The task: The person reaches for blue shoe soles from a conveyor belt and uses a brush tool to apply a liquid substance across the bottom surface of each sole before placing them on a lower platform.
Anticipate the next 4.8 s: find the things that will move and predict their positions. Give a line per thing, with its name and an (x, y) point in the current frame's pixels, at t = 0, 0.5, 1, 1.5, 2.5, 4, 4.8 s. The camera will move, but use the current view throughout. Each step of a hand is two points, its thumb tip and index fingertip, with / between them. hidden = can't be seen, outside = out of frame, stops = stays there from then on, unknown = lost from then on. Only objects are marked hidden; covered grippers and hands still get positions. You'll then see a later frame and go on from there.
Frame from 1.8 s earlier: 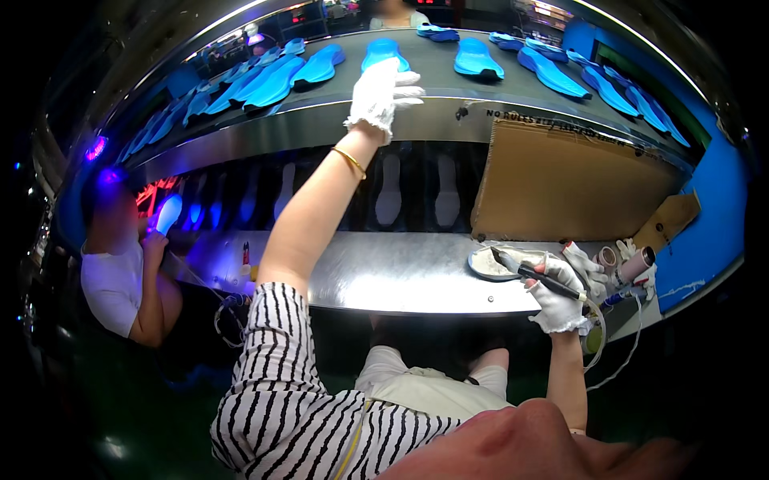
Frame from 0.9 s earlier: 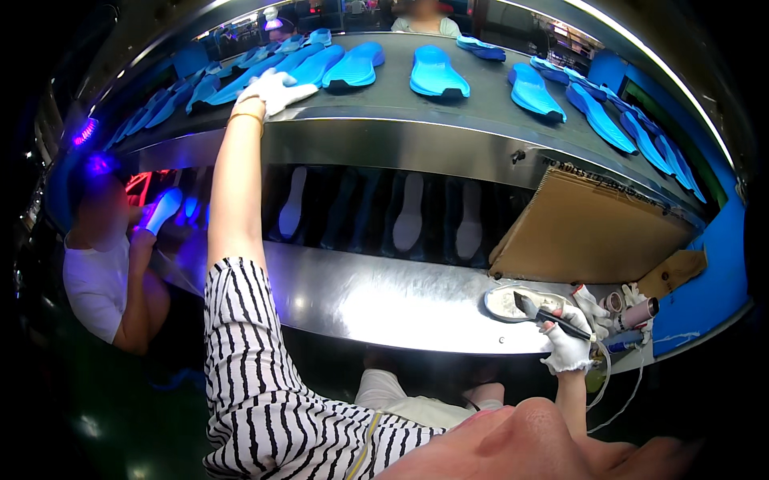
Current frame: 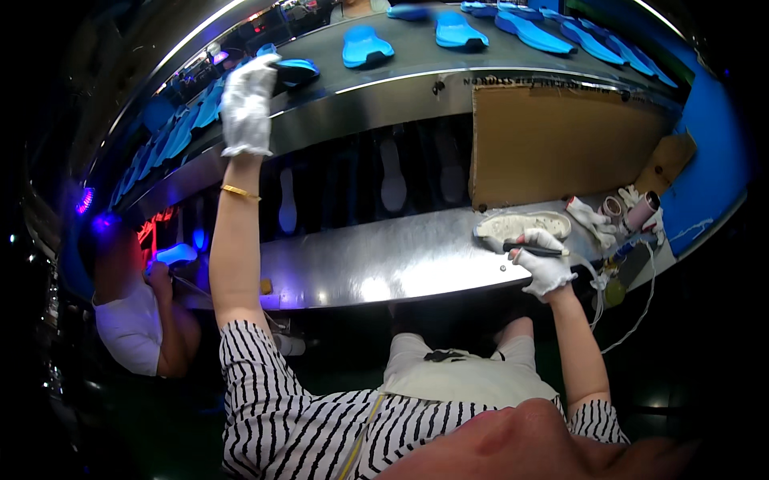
black glue brush with hose: (526, 248) (517, 194) (500, 169) (475, 224) (480, 203) (496, 190) (488, 171)
blue shoe sole: (272, 65) (382, 247) (442, 217) (438, 201) (452, 195) (382, 92) (468, 93)
left hand: (271, 71)/(270, 61) (334, 124)/(392, 156) (398, 155)/(468, 159) (376, 149)/(445, 137) (395, 151)/(449, 140) (327, 127)/(419, 58) (443, 60)/(481, 76)
right hand: (514, 254)/(518, 244) (505, 193)/(508, 184) (484, 171)/(492, 159) (472, 223)/(472, 212) (469, 205)/(474, 194) (481, 197)/(486, 186) (480, 185)/(480, 174)

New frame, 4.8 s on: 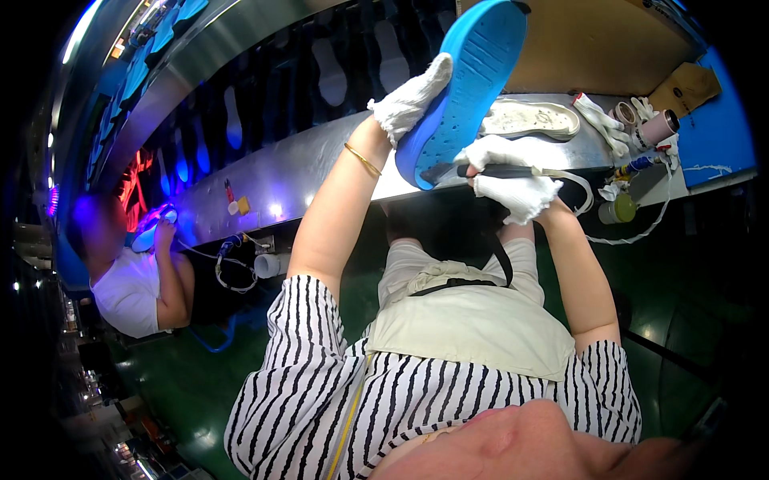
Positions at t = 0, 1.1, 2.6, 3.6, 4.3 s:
black glue brush with hose: (487, 172) (515, 150) (485, 207) (488, 212) (492, 201)
blue shoe sole: (466, 94) (375, 97) (435, 166) (423, 115) (414, 109)
left hand: (441, 60)/(480, 76) (341, 93)/(400, 86) (387, 140)/(435, 128) (374, 142)/(433, 105) (356, 121)/(423, 87)
right hand: (479, 186)/(478, 174) (506, 160)/(511, 145) (470, 213)/(468, 199) (471, 217)/(472, 205) (479, 211)/(475, 203)

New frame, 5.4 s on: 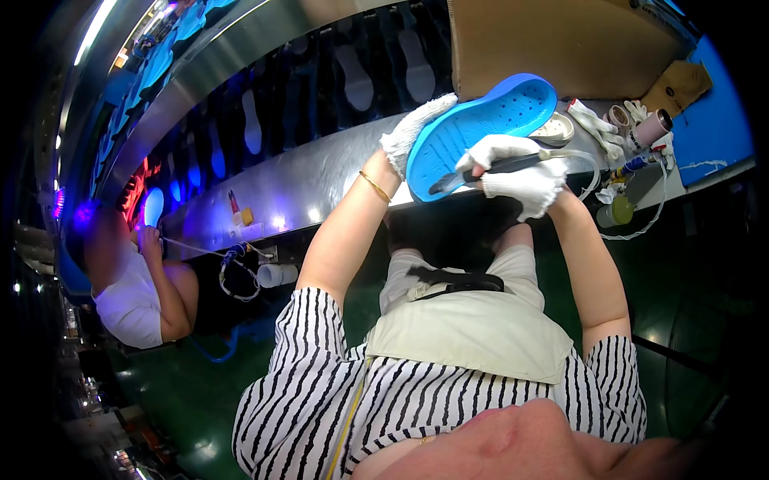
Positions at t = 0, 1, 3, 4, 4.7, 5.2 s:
black glue brush with hose: (487, 172) (480, 204) (555, 146) (547, 157) (545, 172) (520, 144)
blue shoe sole: (478, 130) (434, 113) outside outside hidden hidden
blue shoe sole: hidden hidden (152, 58) (195, 7) (438, 223) (472, 209)
left hand: (449, 96)/(471, 116) (387, 112)/(441, 103) outside (200, 7)/(188, 15) (383, 164)/(455, 155) (427, 163)/(482, 155)
right hand: (484, 189)/(482, 175) (462, 211)/(463, 205) (554, 154)/(562, 138) (538, 162)/(545, 151) (531, 174)/(534, 164) (502, 145)/(508, 137)

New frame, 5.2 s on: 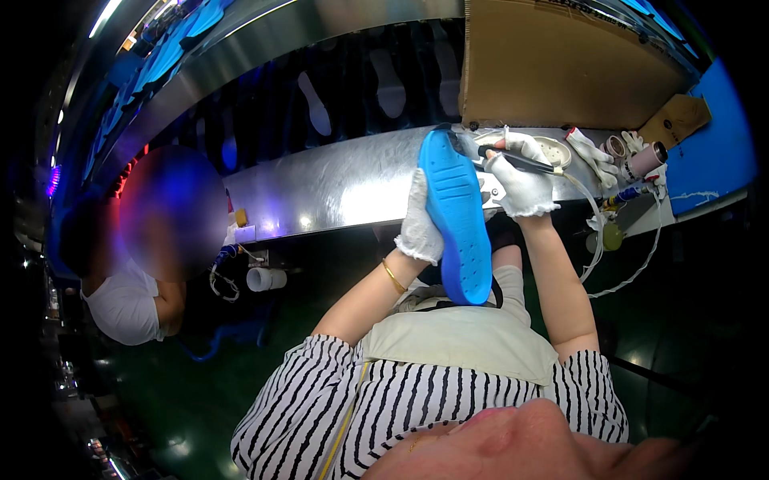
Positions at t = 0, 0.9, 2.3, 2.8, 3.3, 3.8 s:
black glue brush with hose: (507, 157) (481, 215) (511, 209) (518, 204) (504, 202) (504, 204)
blue shoe sole: (455, 216) (442, 208) (432, 126) (432, 124) (488, 137) (463, 148)
left hand: (415, 168)/(469, 165) (394, 162)/(436, 154) (371, 140)/(455, 102) (369, 143)/(470, 101) (458, 106)/(496, 118) (472, 103)/(477, 118)
right hand: (490, 157)/(497, 149) (463, 222)/(468, 208) (487, 211)/(488, 206) (503, 204)/(509, 197) (492, 207)/(496, 203) (495, 214)/(496, 207)

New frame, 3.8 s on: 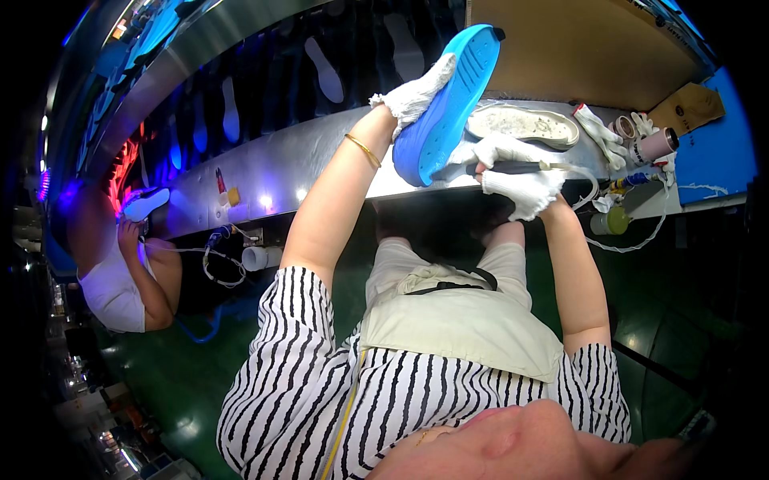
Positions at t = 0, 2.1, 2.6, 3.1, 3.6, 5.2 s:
black glue brush with hose: (495, 168) (489, 197) (505, 173) (502, 183) (496, 186) (505, 177)
blue shoe sole: (448, 106) (438, 136) (452, 105) (433, 82) (429, 75) (502, 129)
left hand: (456, 60)/(468, 80) (391, 107)/(448, 101) (393, 121)/(459, 105) (377, 105)/(446, 77) (367, 92)/(444, 62) (477, 88)/(490, 110)
right hand: (485, 179)/(485, 171) (477, 194)/(478, 180) (489, 173)/(492, 164) (480, 191)/(481, 177) (485, 188)/(485, 178) (495, 193)/(488, 181)

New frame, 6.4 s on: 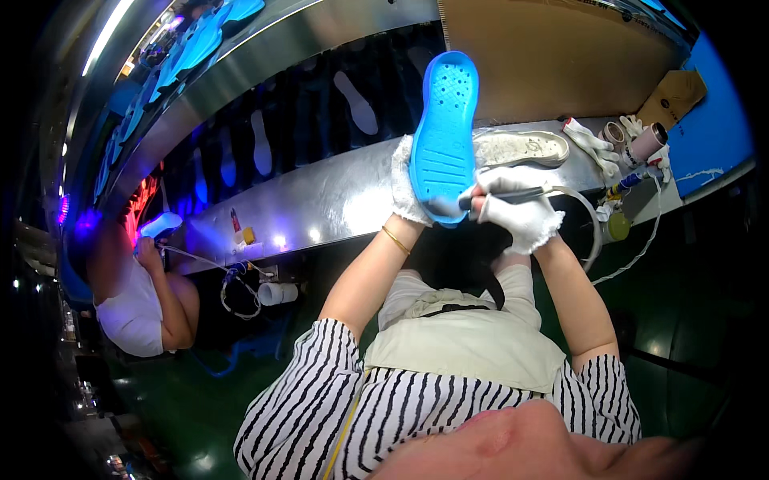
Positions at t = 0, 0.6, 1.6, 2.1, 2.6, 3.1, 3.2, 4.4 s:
black glue brush with hose: (493, 199) (476, 183) (496, 187) (522, 176) (550, 162) (533, 160) (530, 159) (520, 180)
blue shoe sole: (445, 137) (450, 151) (444, 153) (402, 100) outside outside outside hidden
blue shoe sole: hidden hidden hidden hidden (197, 46) (182, 51) (182, 55) (247, 77)
left hand: (402, 138)/(455, 131) (409, 156)/(451, 144) (405, 155)/(448, 148) (343, 95)/(410, 86) outside (231, 45)/(211, 35) (230, 46)/(212, 45) (113, 65)/(145, 37)
right hand: (475, 206)/(476, 199) (463, 174)/(462, 168) (488, 194)/(484, 181) (516, 178)/(509, 167) (538, 167)/(544, 153) (524, 170)/(531, 156) (523, 169)/(529, 155) (509, 188)/(507, 180)

